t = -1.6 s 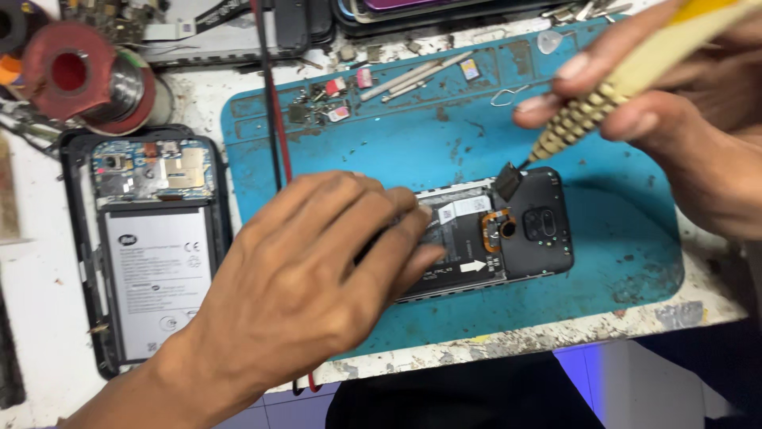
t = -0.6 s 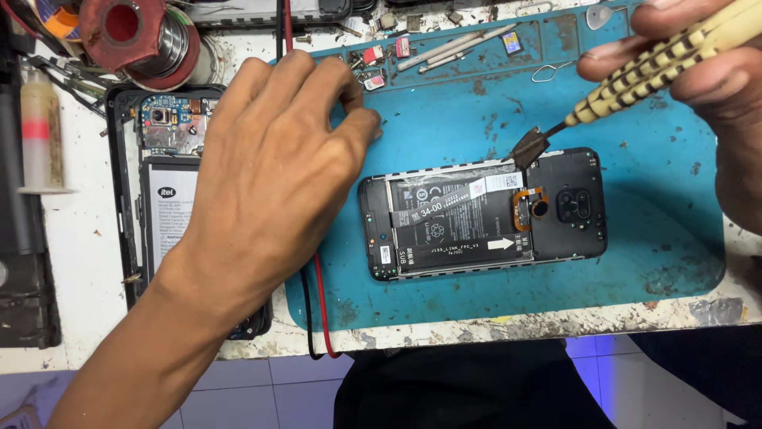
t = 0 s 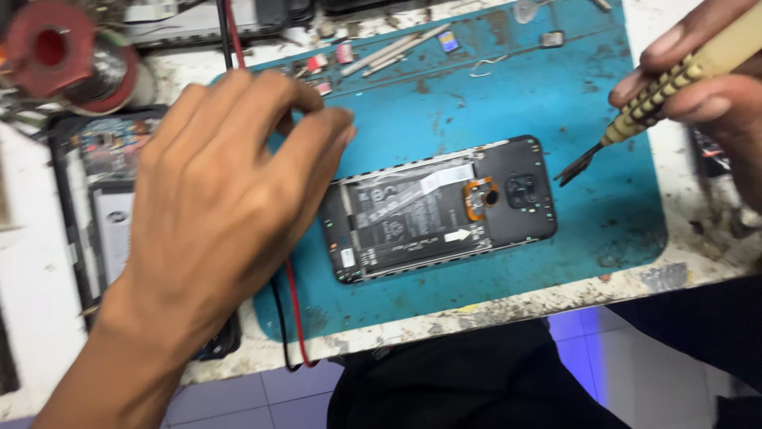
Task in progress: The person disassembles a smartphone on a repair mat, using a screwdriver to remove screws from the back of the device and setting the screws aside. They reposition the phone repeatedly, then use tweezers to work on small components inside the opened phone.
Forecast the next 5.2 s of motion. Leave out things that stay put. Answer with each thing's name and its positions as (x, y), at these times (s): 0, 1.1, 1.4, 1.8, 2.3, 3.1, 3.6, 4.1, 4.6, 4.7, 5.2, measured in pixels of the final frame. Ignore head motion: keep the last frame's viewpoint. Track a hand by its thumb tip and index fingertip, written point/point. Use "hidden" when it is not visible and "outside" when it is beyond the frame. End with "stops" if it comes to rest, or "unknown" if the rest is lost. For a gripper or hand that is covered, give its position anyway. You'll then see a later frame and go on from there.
cream-handled precision screwdriver: (691, 74) (677, 118) (694, 130) (675, 142) (667, 134) (660, 117) (654, 119) (662, 116) (631, 132) (624, 130) (656, 90)
left hand: (342, 146)/(327, 130) (402, 277)/(404, 217) (397, 272)/(408, 214) (408, 279)/(410, 219) (409, 279)/(411, 216) (411, 277)/(413, 213) (414, 274)/(419, 213) (415, 275)/(417, 210) (436, 278)/(416, 209) (438, 266)/(409, 208) (472, 199)/(431, 157)
right hand: (699, 94)/(659, 93) (658, 124)/(651, 86) (729, 97)/(701, 81) (733, 108)/(690, 114) (759, 91)/(708, 130) (694, 107)/(662, 99) (688, 126)/(669, 100) (687, 96)/(693, 94) (666, 115)/(661, 89) (644, 140)/(631, 125) (689, 147)/(695, 41)

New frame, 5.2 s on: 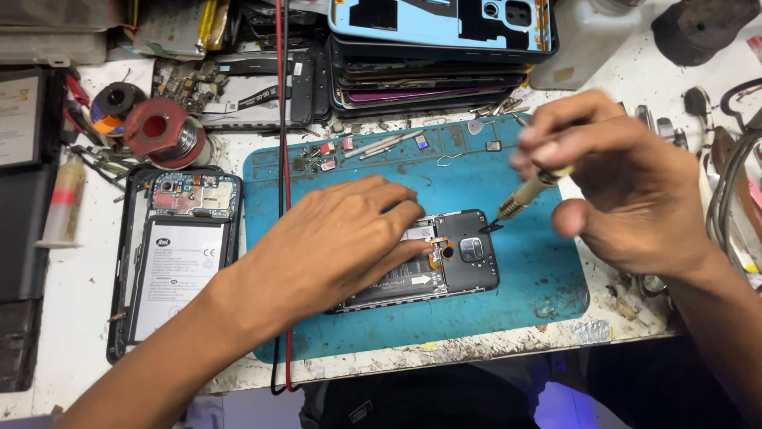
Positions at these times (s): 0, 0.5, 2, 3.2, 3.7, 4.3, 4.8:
cream-handled precision screwdriver: (532, 187) (537, 192) (532, 201) (568, 145) (571, 207) (513, 144) (507, 134)
left hand: (427, 256)/(400, 223) (441, 303)/(441, 171) (434, 335)/(446, 218) (427, 245)/(424, 223) (344, 186)/(343, 160) (315, 206)/(314, 205) (309, 203)/(312, 198)
right hand: (554, 223)/(551, 160) (559, 195)/(567, 155) (545, 223)/(545, 171) (572, 154)/(677, 63) (576, 255)/(515, 214) (509, 194)/(453, 158) (513, 180)/(458, 141)

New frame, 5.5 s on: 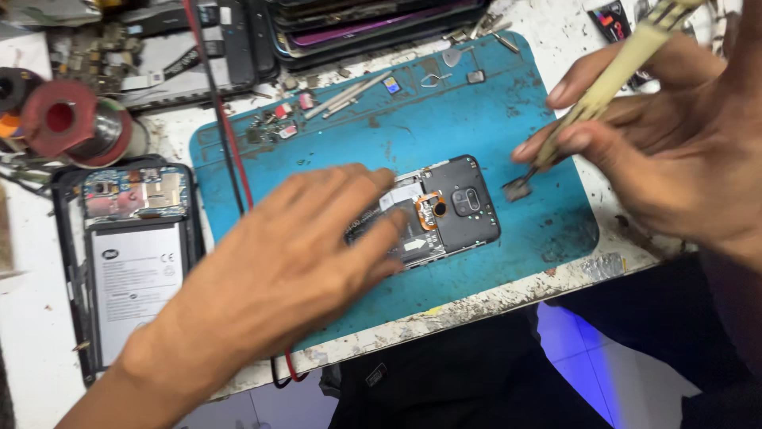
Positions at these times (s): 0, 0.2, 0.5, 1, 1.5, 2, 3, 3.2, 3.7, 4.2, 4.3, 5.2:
cream-handled precision screwdriver: (607, 83) (560, 125) (549, 129) (541, 182) (537, 161) (529, 181) (529, 156) (527, 169) (530, 165) (536, 161) (528, 164) (574, 77)
left hand: (388, 268)/(380, 217) (416, 315)/(426, 234) (413, 314)/(425, 234) (417, 299)/(428, 220) (510, 219)/(517, 146) (494, 217)/(489, 128) (483, 225)/(489, 104) (446, 227)/(464, 130) (464, 238)/(474, 148) (463, 245)/(461, 174) (459, 248)/(454, 180) (449, 223)/(430, 218)
right hand: (571, 121)/outside (530, 166)/(607, 48) (521, 177)/(590, 65) (534, 200)/(543, 141) (535, 170)/(573, 97) (565, 156)/(565, 137) (552, 146)/(556, 109) (555, 154)/(544, 104) (565, 168)/(548, 126) (553, 163)/(541, 102) (549, 182)/(529, 115) (563, 92)/(536, 70)

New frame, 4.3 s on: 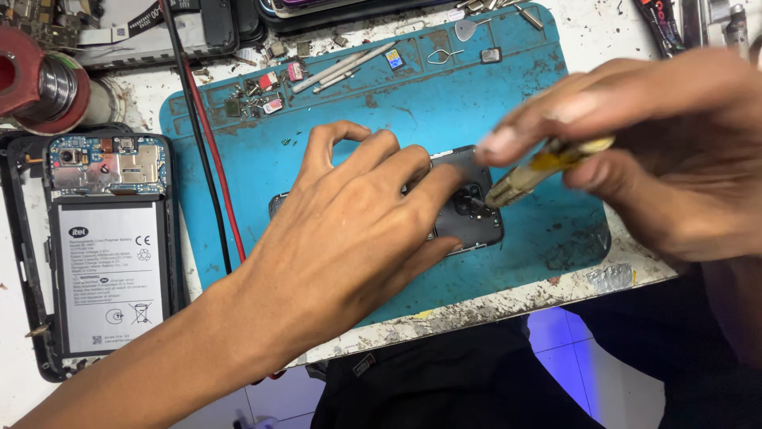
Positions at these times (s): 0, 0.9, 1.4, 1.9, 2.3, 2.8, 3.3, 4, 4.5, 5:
cream-handled precision screwdriver: (538, 168) (603, 66) (511, 109) (462, 192) (451, 159) (473, 149) (478, 161) (483, 145) (481, 153) (461, 146)
left hand: (452, 251)/(452, 176) (443, 224)/(422, 217) (380, 272)/(396, 251) (385, 264)/(382, 258) (388, 262)/(356, 263) (388, 261)/(372, 253) (382, 254)/(402, 238) (390, 271)/(403, 259) (412, 272)/(424, 247) (399, 272)/(409, 252)
right hand: (560, 189)/(546, 111) (589, 84)/(558, 54) (505, 129)/outside (485, 237)/(468, 157) (496, 140)/(471, 112) (496, 135)/(491, 119) (514, 120)/(489, 89) (532, 145)/(491, 79) (506, 165)/(493, 101) (471, 167)/(459, 77)

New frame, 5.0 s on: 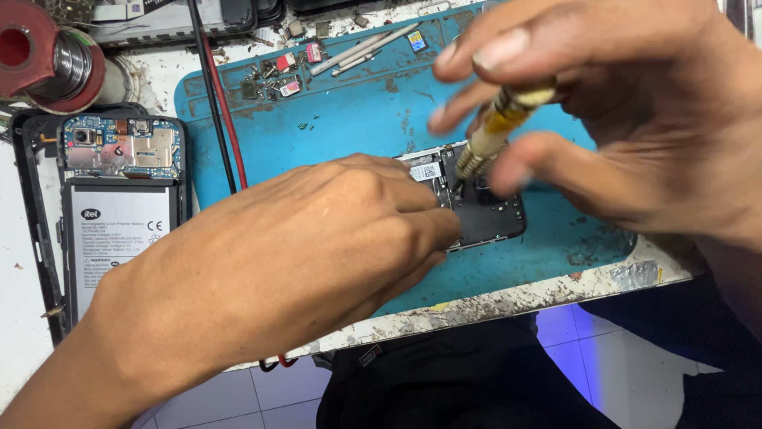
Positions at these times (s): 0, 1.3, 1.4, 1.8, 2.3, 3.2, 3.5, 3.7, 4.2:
cream-handled precision screwdriver: (494, 131) (609, 42) (632, 15) (631, 31) (668, 50) (617, 165) (613, 175) (603, 168) (622, 180)
left hand: (420, 263)/(429, 243) (439, 175)/(432, 147) (387, 125)/(379, 102) (278, 112)/(261, 119) (285, 94)/(262, 103) (410, 259)/(426, 235) (409, 260)/(418, 241) stops
right hand: (501, 155)/(498, 56) (687, 18)/(594, 17) outside/(585, 5) (659, 3)/(588, 16) (698, 88)/(634, 83) (597, 181)/(564, 152) (665, 160)/(609, 158) (666, 175)/(619, 162) (664, 177)/(624, 170)

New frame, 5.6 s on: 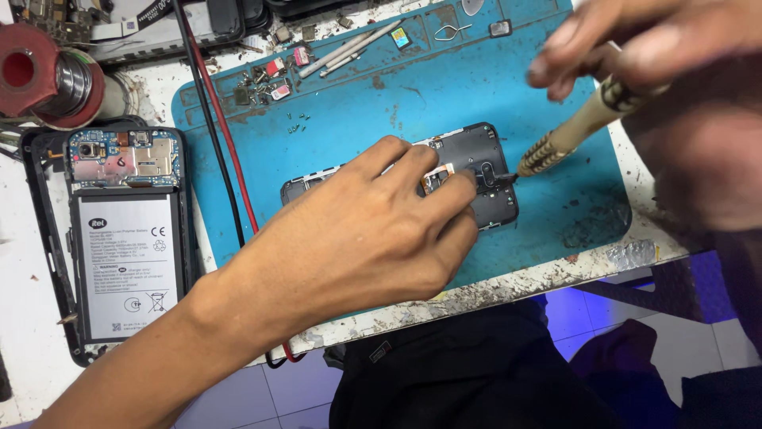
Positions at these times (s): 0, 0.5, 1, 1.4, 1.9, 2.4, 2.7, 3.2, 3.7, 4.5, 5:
cream-handled precision screwdriver: (583, 123) (591, 117) (642, 82) (648, 78) (593, 127) (563, 143) (565, 148) (604, 204) (619, 225) (602, 223) (589, 222)
left hand: (429, 228)/(426, 217) (424, 255)/(458, 187) (437, 240)/(471, 163) (467, 225)/(446, 185) (423, 244)/(437, 221) (421, 246)/(444, 224) (417, 244)/(439, 225) (366, 189)/(391, 156) (281, 115)/(273, 124) (323, 159)/(333, 136) (446, 250)/(461, 220)
right hand: (666, 108)/(642, 55) (621, 139)/(634, 54) (643, 94)/(609, 46) (683, 94)/(634, 60) (568, 149)/(584, 70) (559, 175)/(609, 65) (560, 175)/(606, 68) (649, 206)/(595, 206) (657, 238)/(629, 198) (672, 245)/(642, 194) (702, 227)/(650, 222)

